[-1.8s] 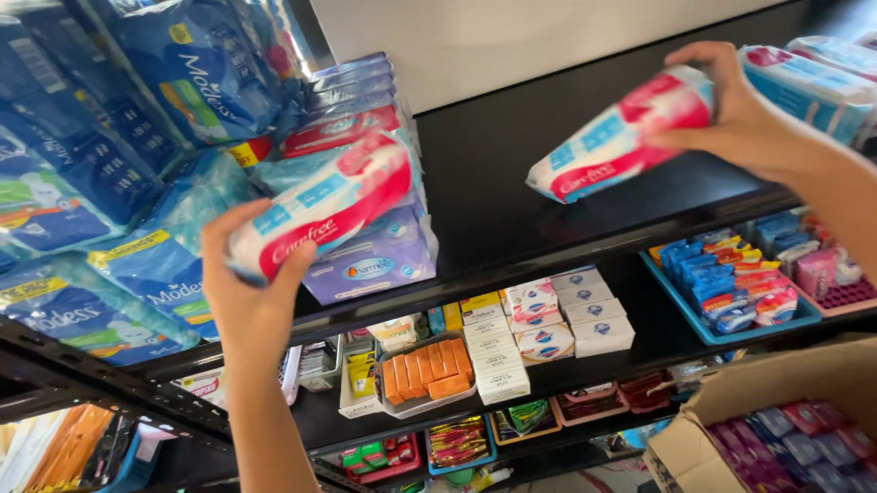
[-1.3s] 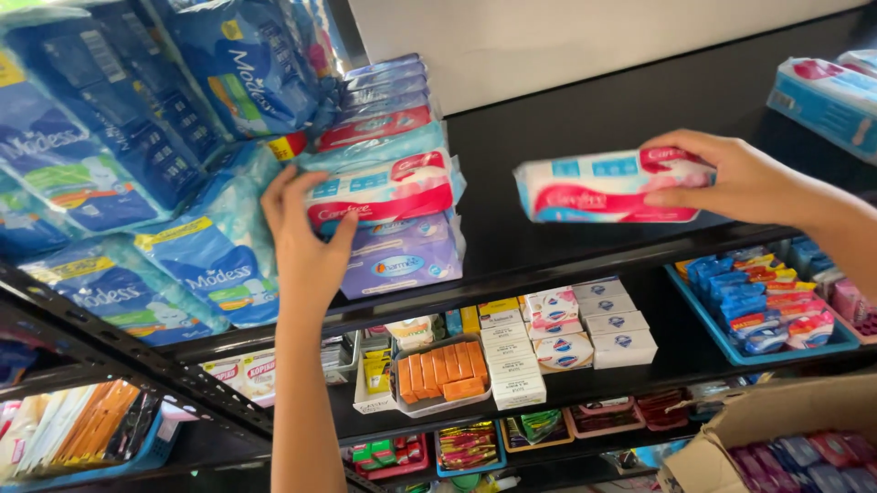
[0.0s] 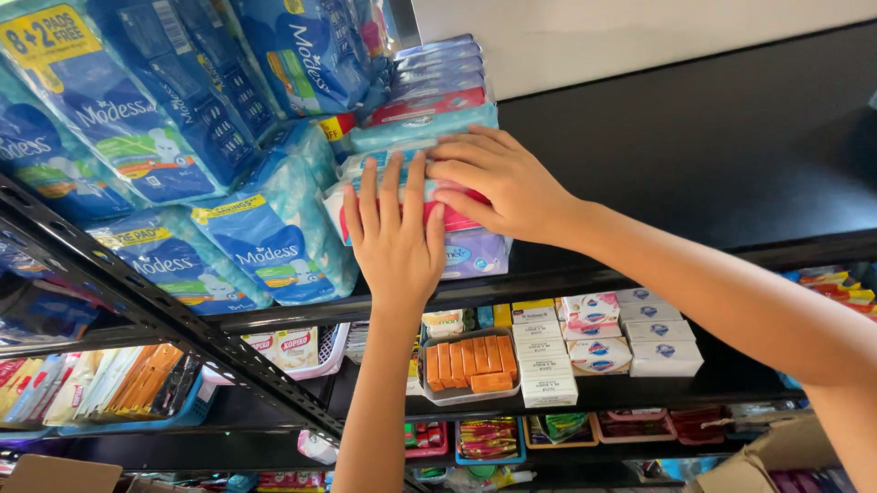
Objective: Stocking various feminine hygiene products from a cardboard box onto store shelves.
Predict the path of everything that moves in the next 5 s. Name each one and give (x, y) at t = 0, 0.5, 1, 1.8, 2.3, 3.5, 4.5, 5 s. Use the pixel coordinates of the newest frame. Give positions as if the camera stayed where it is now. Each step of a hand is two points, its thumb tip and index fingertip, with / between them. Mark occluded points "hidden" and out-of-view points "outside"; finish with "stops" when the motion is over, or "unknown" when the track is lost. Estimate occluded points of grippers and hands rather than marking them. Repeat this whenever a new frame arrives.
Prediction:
pink and blue Carefree pack: (414, 205) (432, 214) stops
pink and blue Carefree pack: outside outside outside (875, 121) (801, 143) (599, 111) (576, 109) (601, 106)
pink and blue Carefree pack: outside outside outside outside outside (489, 28) (458, 44) (440, 28)
left hand: (439, 202)/(416, 155) (491, 246)/(479, 198) (784, 280)/(818, 249) (875, 161)/(818, 94) (729, 175)/(714, 132) (617, 196)/(577, 166) (608, 188)/(566, 164) (598, 181)/(563, 148)
right hand: (444, 202)/(432, 171) (533, 212)/(518, 163) outside outside outside (535, 30)/(529, 6) (497, 22)/outside (630, 60)/(585, 72)

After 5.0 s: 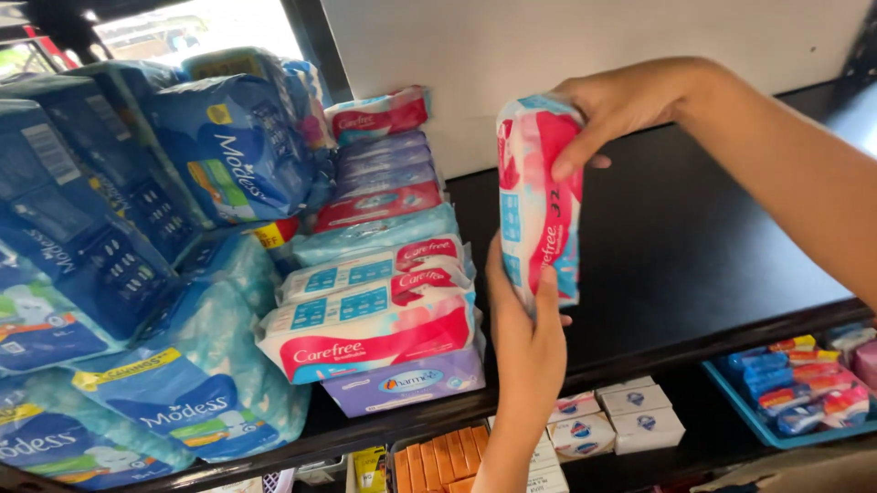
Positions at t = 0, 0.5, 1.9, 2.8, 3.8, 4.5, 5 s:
pink and blue Carefree pack: (540, 203) (436, 68) (361, 123) stops
pink and purple Carefree pack: outside outside outside outside (799, 282) (672, 300) (557, 292)
pink and blue Carefree pack: outside outside outside outside outside (614, 148) (379, 134)
left hand: (547, 269)/(507, 233) (558, 275)/(528, 236) (580, 279)/(572, 261) (733, 323)/(699, 261) (710, 302)/(668, 250) (629, 340)/(575, 305) (582, 341)/(515, 323)
right hand: (559, 152)/(518, 159) (487, 45)/(477, 22) (523, 171)/(523, 151) (870, 247)/outside outside (656, 161)/(655, 122) (412, 131)/(412, 104)

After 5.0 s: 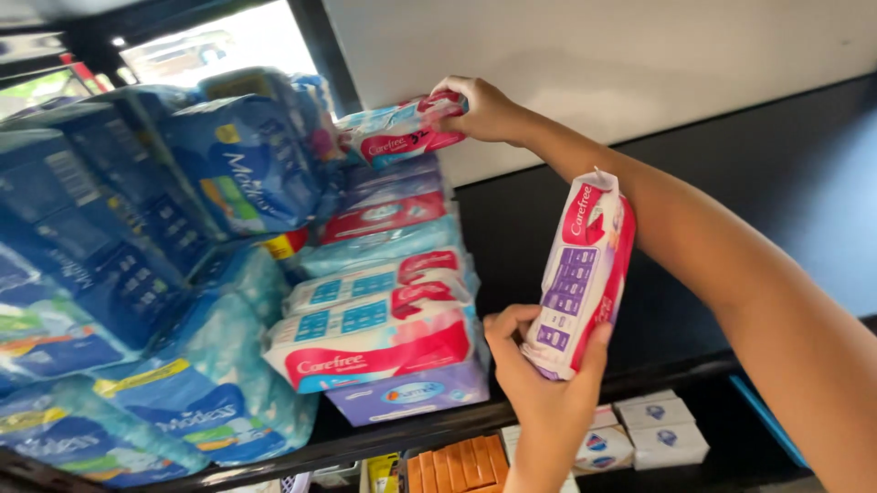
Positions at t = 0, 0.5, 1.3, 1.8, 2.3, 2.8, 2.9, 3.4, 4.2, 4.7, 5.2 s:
pink and purple Carefree pack: (580, 277) (568, 258) (612, 285) (470, 110) (383, 154) (379, 160) (380, 160) (416, 160) stops
pink and blue Carefree pack: (401, 131) (380, 140) (375, 130) stops
left hand: (604, 330)/(536, 312) (599, 328)/(525, 314) (559, 330)/(513, 311) (601, 305)/(572, 273) (590, 296)/(577, 271) (586, 295)/(582, 276) (585, 296)/(581, 279) (578, 327)/(580, 307) outside outside outside
right hand: (433, 129)/(432, 102) (412, 135)/(411, 108) (650, 246)/(572, 193) (514, 101)/(509, 56) (407, 149)/(403, 118) (399, 153)/(392, 133) (401, 155)/(396, 127) (690, 326)/(666, 301) outside outside outside

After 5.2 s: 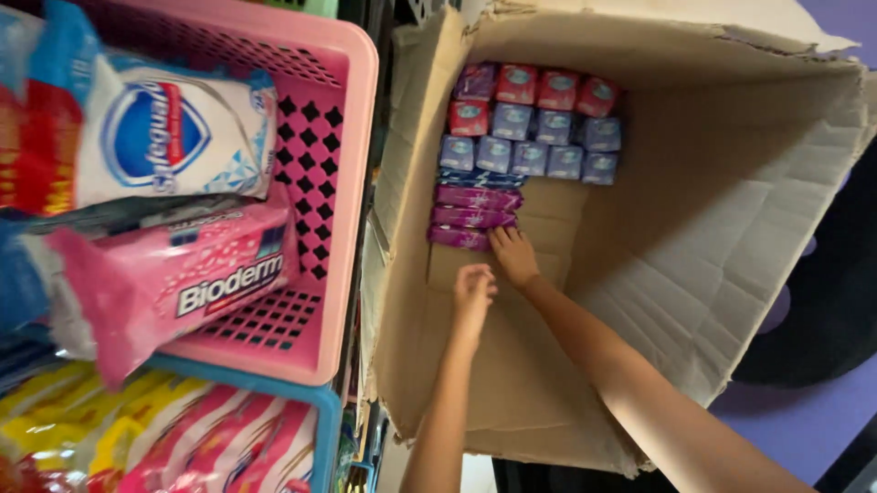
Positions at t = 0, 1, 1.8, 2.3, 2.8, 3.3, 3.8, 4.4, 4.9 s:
purple Sisters pack: (463, 238) (455, 273) (463, 392) outside hidden hidden hidden hidden hidden
purple Sisters pack: (471, 218) (460, 230) (523, 337) outside hidden hidden hidden hidden hidden
left hand: (487, 277)/(489, 272) (459, 264)/(447, 256) (468, 453)/(450, 417) outside unknown
right hand: (498, 249)/(489, 227) (492, 243)/(487, 222) (573, 379)/(550, 347) outside unknown

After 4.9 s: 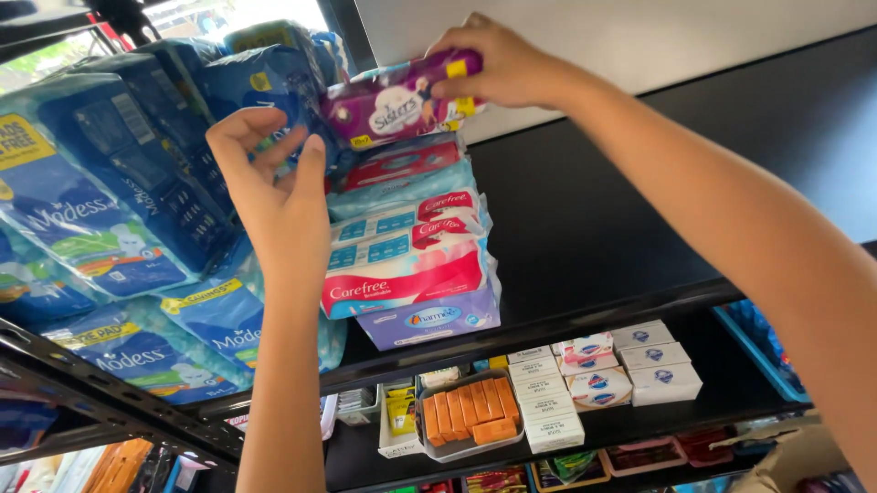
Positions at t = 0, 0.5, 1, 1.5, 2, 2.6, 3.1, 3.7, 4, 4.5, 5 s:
purple Sisters pack: (400, 103) (387, 118) (388, 127) (437, 124) stops
left hand: (321, 144)/(270, 119) (328, 163)/(292, 142) (385, 193)/(363, 172) (683, 460)/(695, 438) outside outside (843, 474)/(841, 472) (844, 483)/(831, 480) (842, 483)/(828, 477) (834, 491)/(814, 480) outside
right hand: (434, 100)/(431, 62) (417, 115)/(406, 87) (416, 117)/(407, 75) (735, 361)/(724, 338) outside outside outside outside outside outside outside

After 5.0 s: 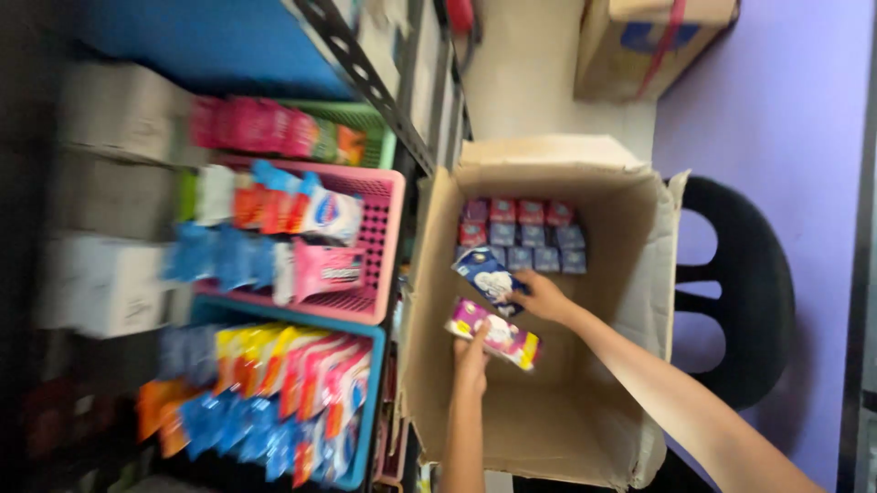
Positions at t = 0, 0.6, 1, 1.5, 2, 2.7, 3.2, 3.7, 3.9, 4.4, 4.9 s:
purple Sisters pack: (493, 333) (468, 377) (428, 465) outside outside hidden hidden hidden hidden hidden hidden
dark blue Sisters pack: (492, 278) (500, 324) outside hidden hidden hidden hidden hidden hidden hidden hidden
dark blue Sisters pack: (482, 285) (470, 351) outside hidden hidden hidden hidden hidden hidden hidden hidden
left hand: (486, 325)/(480, 316) outside outside outside unknown
right hand: (510, 298)/(508, 280) (534, 439)/(499, 398) unknown

